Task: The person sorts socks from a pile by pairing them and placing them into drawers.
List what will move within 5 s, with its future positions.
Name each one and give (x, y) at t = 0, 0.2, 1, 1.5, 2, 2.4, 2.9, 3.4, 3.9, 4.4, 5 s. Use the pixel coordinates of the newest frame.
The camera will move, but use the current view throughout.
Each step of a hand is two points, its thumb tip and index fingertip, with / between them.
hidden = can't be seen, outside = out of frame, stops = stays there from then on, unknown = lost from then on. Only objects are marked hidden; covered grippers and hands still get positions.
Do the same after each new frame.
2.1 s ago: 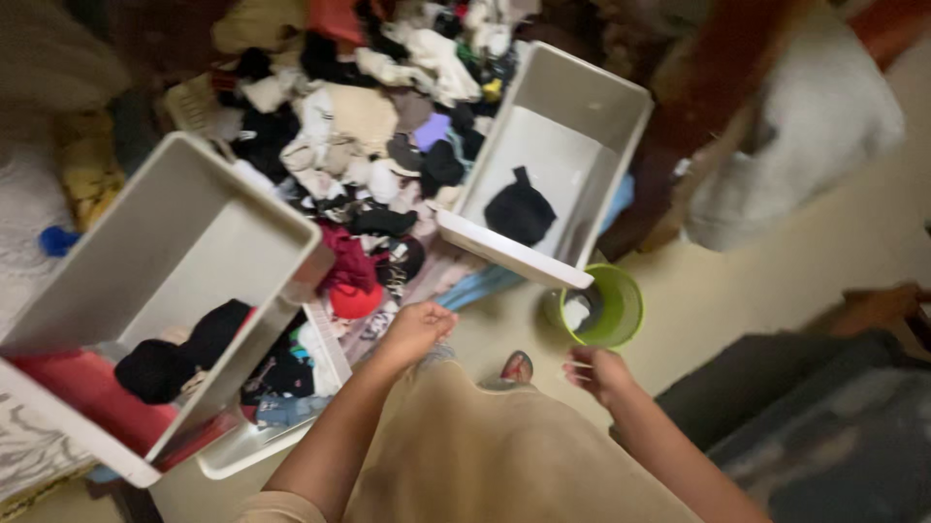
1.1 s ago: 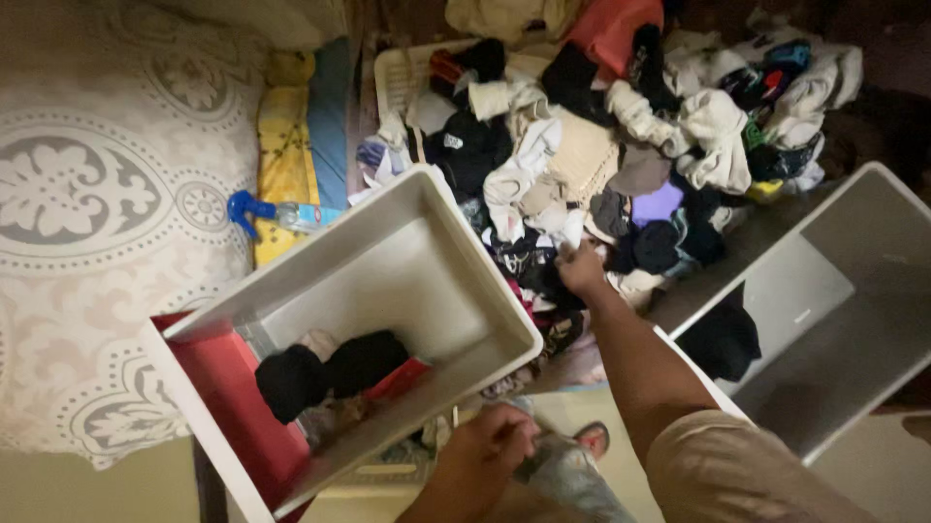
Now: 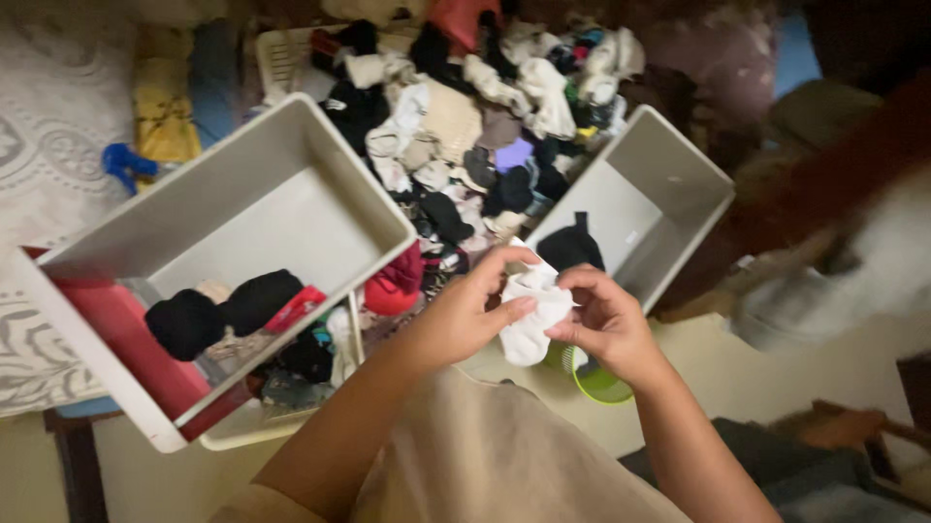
pair of white socks: (532, 311) (575, 352) (506, 206) (541, 243) (640, 331) (653, 333) (669, 334) (641, 324) (609, 310) (674, 322) (623, 323)
left hand: (528, 309)/(532, 267) (569, 326)/(561, 320) (483, 168)/(480, 178) (503, 187)/(512, 197) (579, 302)/(591, 272) (629, 371)/(625, 342) (642, 367)/(617, 354) (571, 289)/(565, 292) (535, 264)/(552, 274) (546, 252)/(547, 254) (616, 300)/(611, 296)
right hand: (550, 330)/(558, 290) (590, 349)/(604, 335) (698, 348)/(707, 332) (643, 349)/(640, 325) (638, 331)/(639, 317) (639, 332)/(640, 322) (655, 329)/(666, 341) (648, 334)/(660, 337) (690, 333)/(697, 329) (679, 337)/(681, 318) (599, 338)/(606, 356)

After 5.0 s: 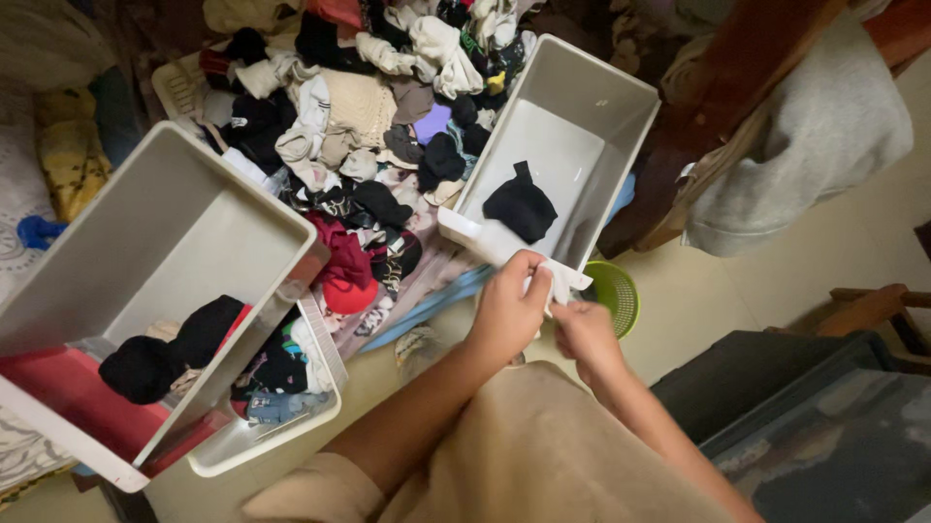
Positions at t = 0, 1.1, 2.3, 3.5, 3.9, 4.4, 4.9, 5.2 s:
pair of white socks: (554, 292) (500, 281) (484, 290) (463, 302) (495, 332) (467, 338) (369, 345) (338, 321)
left hand: (545, 269)/(542, 265) (462, 245)/(459, 242) (396, 242)/(417, 212) (440, 297)/(444, 244) (493, 295)/(479, 280) (411, 319)/(424, 324) (312, 346)/(301, 334) (310, 347)/(289, 319)
right hand: (555, 303)/(565, 320) (529, 304)/(514, 285) (596, 327)/(576, 300) (577, 300)/(557, 289) (515, 325)/(502, 310) (502, 299)/(490, 310) (402, 302)/(377, 307) (376, 291)/(351, 292)

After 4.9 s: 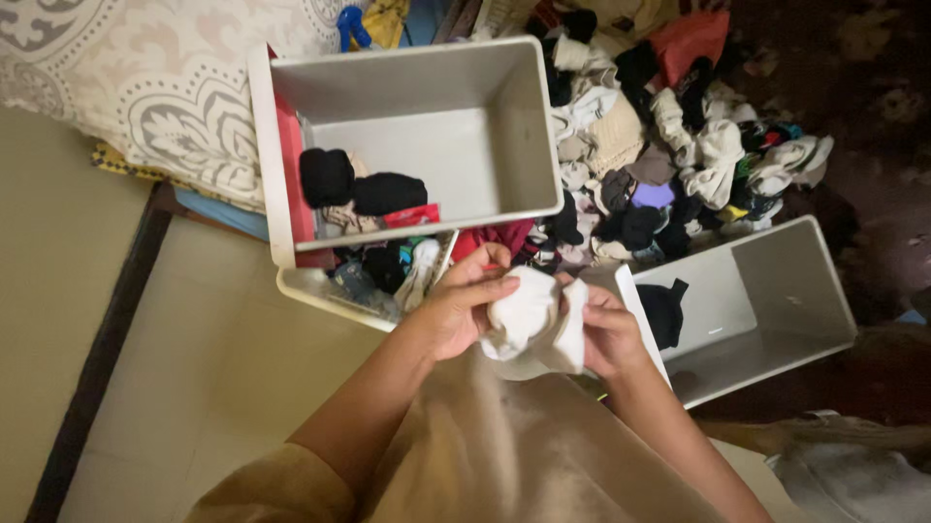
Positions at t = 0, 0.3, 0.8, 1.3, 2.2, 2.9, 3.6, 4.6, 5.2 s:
pair of white socks: (535, 320) (526, 279) (462, 215) (487, 222) (591, 217) (479, 273) (399, 280) (414, 273) (414, 273)
pair of beige Bonds socks: (576, 176) (576, 176) (576, 176) (576, 176) (576, 176) (576, 176) (576, 176) (565, 222) (611, 238)
left hand: (510, 284)/(504, 267) (493, 280)/(503, 249) (398, 171)/(405, 166) (446, 211)/(458, 188) (569, 243)/(562, 245) (465, 279)/(469, 266) (420, 308)/(420, 302) (542, 256)/(544, 251) (592, 267)/(592, 226)
right hand: (583, 313)/(553, 297) (579, 290)/(557, 272) (525, 271)/(501, 260) (546, 218)/(520, 207) (607, 209)/(613, 201) (488, 291)/(483, 278) (553, 275)/(546, 261) (575, 226)/(570, 226) (623, 242)/(618, 227)

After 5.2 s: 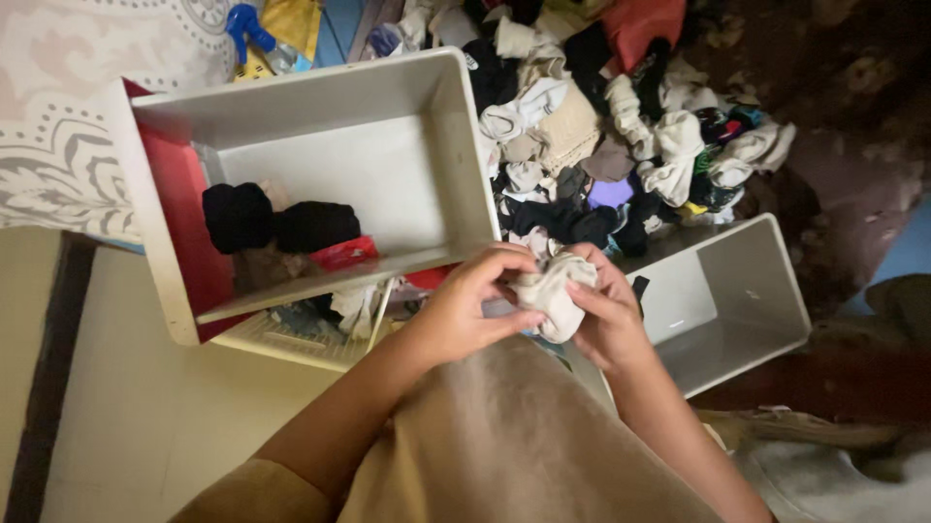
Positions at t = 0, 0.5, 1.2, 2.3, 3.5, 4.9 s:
pair of beige Bonds socks: (554, 293) (499, 279) (547, 251) (544, 253) (544, 266) (536, 301)
left hand: (536, 319)/(535, 273) (472, 248)/(459, 249) (512, 258)/(506, 236) (531, 265)/(510, 244) (521, 255)/(510, 252) (518, 299)/(555, 287)
right hand: (571, 282)/(567, 261) (524, 293)/(543, 293) (556, 251)/(569, 255) (561, 257)/(562, 233) (598, 240)/(596, 221) (537, 253)/(506, 257)

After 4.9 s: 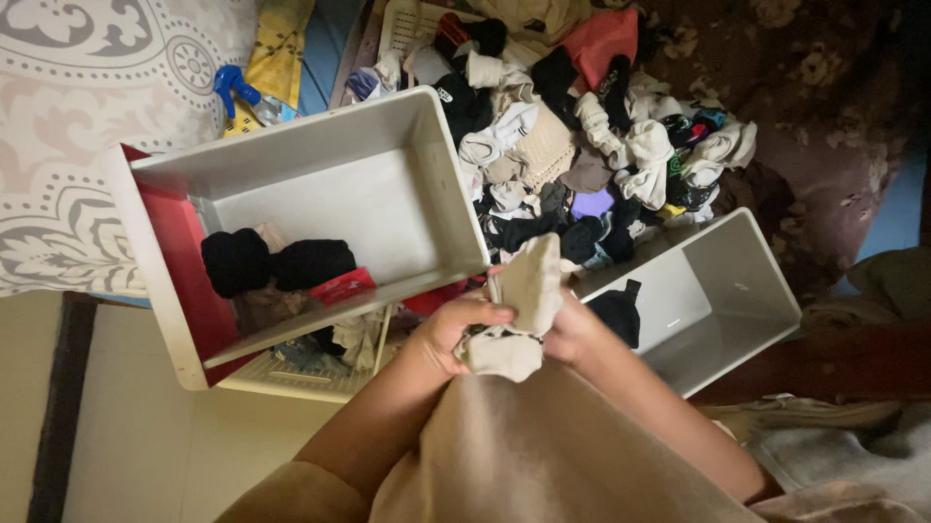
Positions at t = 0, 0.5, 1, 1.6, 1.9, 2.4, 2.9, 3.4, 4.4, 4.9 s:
pair of beige Bonds socks: (521, 308) (507, 284) (532, 283) (548, 248) (549, 254) (595, 265) (661, 281) (562, 307) (569, 275) (515, 278)
left hand: (506, 308)/(541, 294) (512, 299)/(522, 275) (516, 312)/(515, 283) (468, 253)/(469, 260) (482, 253)/(483, 247) (533, 343)/(533, 335) (545, 272)/(536, 279) (536, 285)/(525, 263) (545, 276)/(542, 280) (466, 243)/(507, 237)
right hand: (524, 264)/(494, 271) (565, 285)/(567, 275) (600, 279)/(612, 269) (659, 230)/(652, 218) (658, 223)/(651, 208) (729, 274)/(716, 254) (789, 268)/(765, 252) (579, 244)/(558, 240) (606, 289)/(582, 289) (597, 298)/(571, 286)

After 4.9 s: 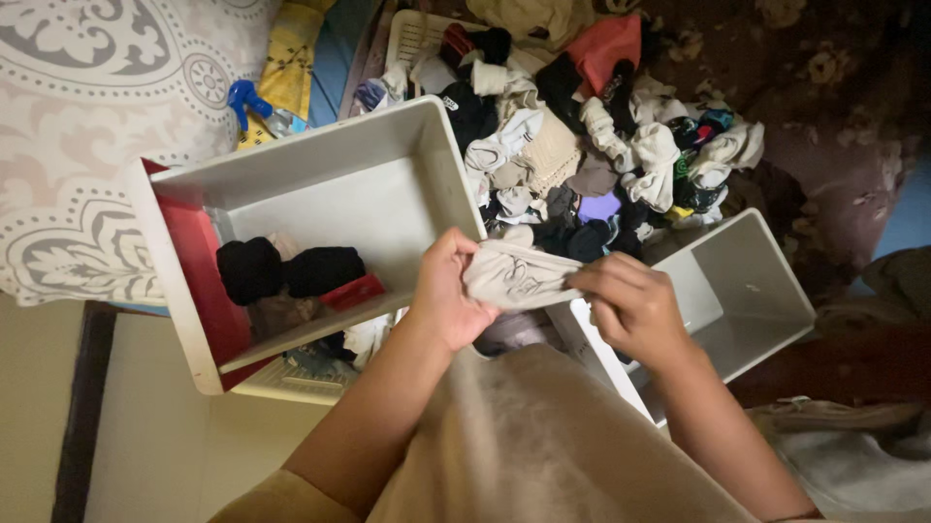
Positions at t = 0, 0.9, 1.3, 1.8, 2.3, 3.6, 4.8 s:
pair of beige Bonds socks: (521, 278) (513, 291) (515, 290) (518, 287) (507, 291) (542, 283) (537, 263)
left hand: (472, 244)/(513, 238) (507, 296)/(526, 275) (474, 273)/(490, 261) (484, 249)/(519, 253) (469, 274)/(519, 256) (491, 282)/(488, 284) (441, 236)/(461, 215)
right hand: (603, 296)/(576, 285) (541, 302)/(535, 298) (553, 301)/(550, 309) (541, 309)/(538, 309) (535, 309)/(534, 306) (629, 241)/(622, 247) (622, 246)/(626, 268)

